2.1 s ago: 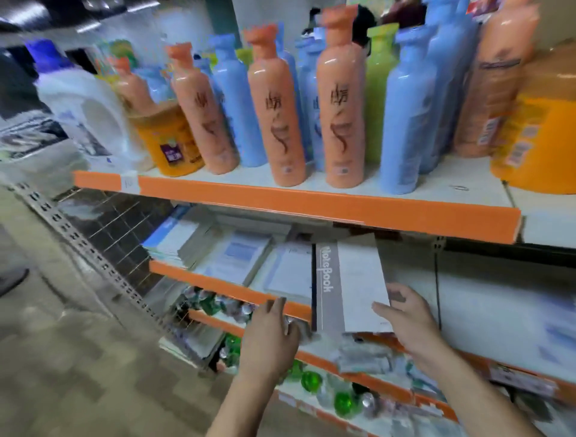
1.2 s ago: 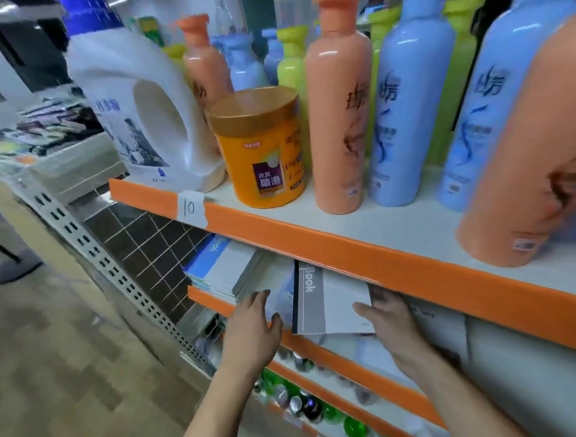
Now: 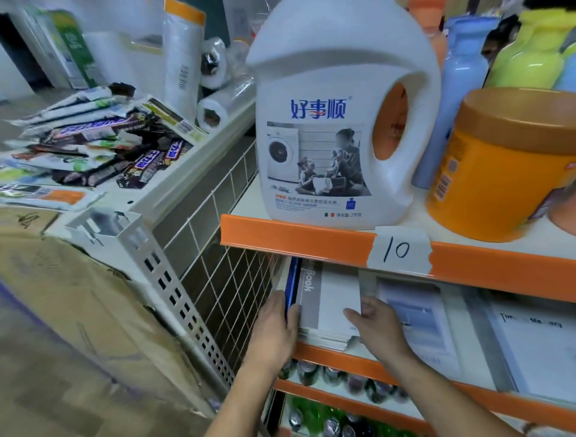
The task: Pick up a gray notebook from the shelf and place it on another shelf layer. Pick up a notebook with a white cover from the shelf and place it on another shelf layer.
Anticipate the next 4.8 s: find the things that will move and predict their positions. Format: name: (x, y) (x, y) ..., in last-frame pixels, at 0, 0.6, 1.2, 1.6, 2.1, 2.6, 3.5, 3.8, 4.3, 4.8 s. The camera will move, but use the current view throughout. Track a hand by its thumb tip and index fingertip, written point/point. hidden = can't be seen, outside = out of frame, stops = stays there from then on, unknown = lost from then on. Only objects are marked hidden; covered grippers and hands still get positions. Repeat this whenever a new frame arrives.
left hand: (297, 303)/(292, 296) (290, 305)/(287, 292) (299, 306)/(289, 274) (372, 333)/(363, 290) (573, 401)/(539, 341) outside outside outside outside outside
right hand: (346, 309)/(348, 305) (339, 308)/(343, 319) (356, 320)/(364, 279) (418, 348)/(428, 297) outside outside outside outside outside outside

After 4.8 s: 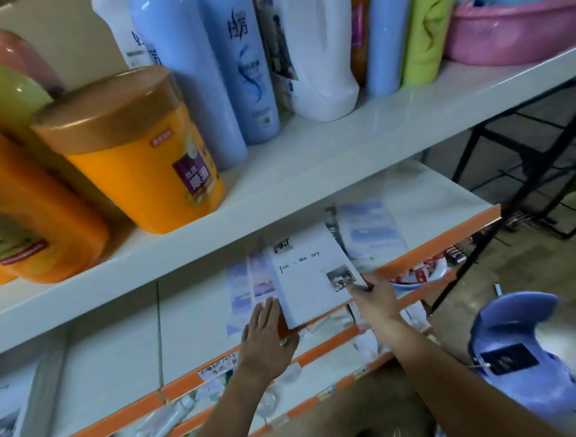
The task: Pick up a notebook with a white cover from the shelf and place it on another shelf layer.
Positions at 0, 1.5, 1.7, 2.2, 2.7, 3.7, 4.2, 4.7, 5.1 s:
white Time Memory notebook: (311, 270) (386, 263) (384, 262) (300, 264) (152, 339) outside outside outside outside
left hand: (298, 331)/(274, 296) (306, 301)/(294, 285) (306, 299)/(293, 285) (237, 324)/(225, 301) (75, 424)/(68, 396) outside outside outside outside
right hand: (353, 289)/(351, 287) (413, 289)/(417, 288) (408, 288)/(413, 283) (326, 278)/(330, 266) (169, 346)/(177, 331) (7, 412)/(8, 405) (3, 429)/(10, 432) (1, 427)/outside outside

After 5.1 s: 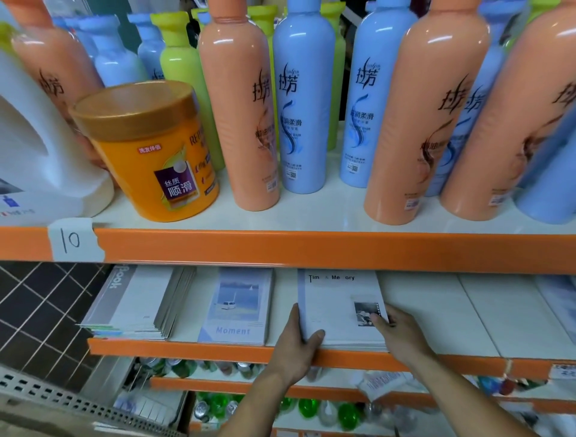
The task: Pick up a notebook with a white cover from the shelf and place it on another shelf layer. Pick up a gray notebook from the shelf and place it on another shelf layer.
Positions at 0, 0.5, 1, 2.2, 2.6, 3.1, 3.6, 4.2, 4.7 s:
left hand: (325, 331)/(305, 301) (313, 317)/(299, 295) (345, 309)/(334, 274) (540, 333)/(517, 292) outside outside outside outside outside
right hand: (373, 314)/(364, 312) (381, 310)/(376, 291) (401, 313)/(403, 269) outside/(574, 293) outside outside outside outside outside

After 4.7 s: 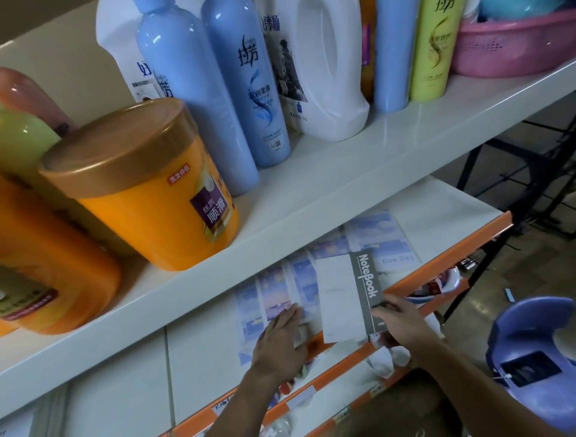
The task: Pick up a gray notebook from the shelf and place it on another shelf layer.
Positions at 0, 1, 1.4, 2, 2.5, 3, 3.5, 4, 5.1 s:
gray and white NoteBook notebook: (349, 296) (250, 325) (98, 406) outside outside outside outside outside outside
left hand: (307, 340)/(299, 304) (171, 387)/(162, 355) outside outside outside outside outside outside outside
right hand: (374, 311)/(367, 307) (260, 336)/(264, 313) (86, 432)/(92, 408) outside outside outside outside outside outside

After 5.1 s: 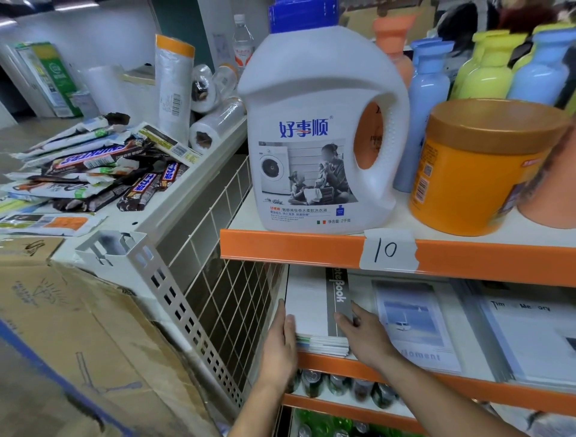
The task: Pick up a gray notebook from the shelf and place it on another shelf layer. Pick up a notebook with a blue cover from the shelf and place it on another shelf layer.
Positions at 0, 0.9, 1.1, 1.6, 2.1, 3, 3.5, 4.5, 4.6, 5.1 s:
left hand: (291, 314)/(282, 297) (419, 316)/(412, 285) (522, 342)/(506, 303) outside outside outside outside outside outside outside
right hand: (334, 310)/(342, 301) (467, 327)/(465, 290) (564, 361)/(553, 313) outside outside outside outside outside outside outside

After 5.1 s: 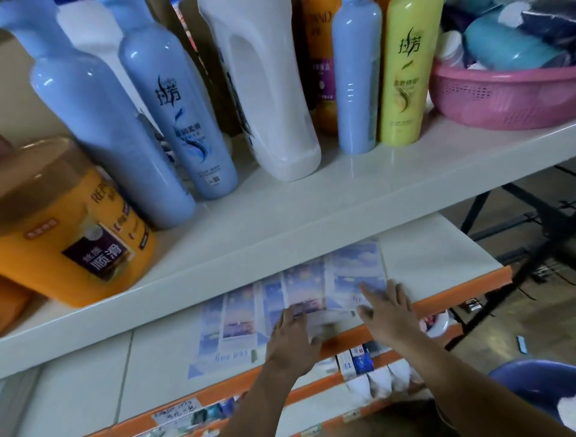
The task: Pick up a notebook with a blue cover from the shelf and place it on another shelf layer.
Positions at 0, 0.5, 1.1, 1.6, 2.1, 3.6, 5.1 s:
blue Fine Day notebook bunch: (354, 275) (334, 283) (314, 286) (310, 291) (290, 307) outside outside
left hand: (320, 334)/(307, 311) (313, 326)/(309, 310) (298, 316)/(285, 301) (289, 314)/(287, 305) (265, 337)/(271, 322) outside outside
right hand: (359, 301)/(364, 276) (343, 310)/(340, 286) (331, 305)/(342, 278) (334, 300)/(329, 289) (312, 306)/(311, 293) outside outside

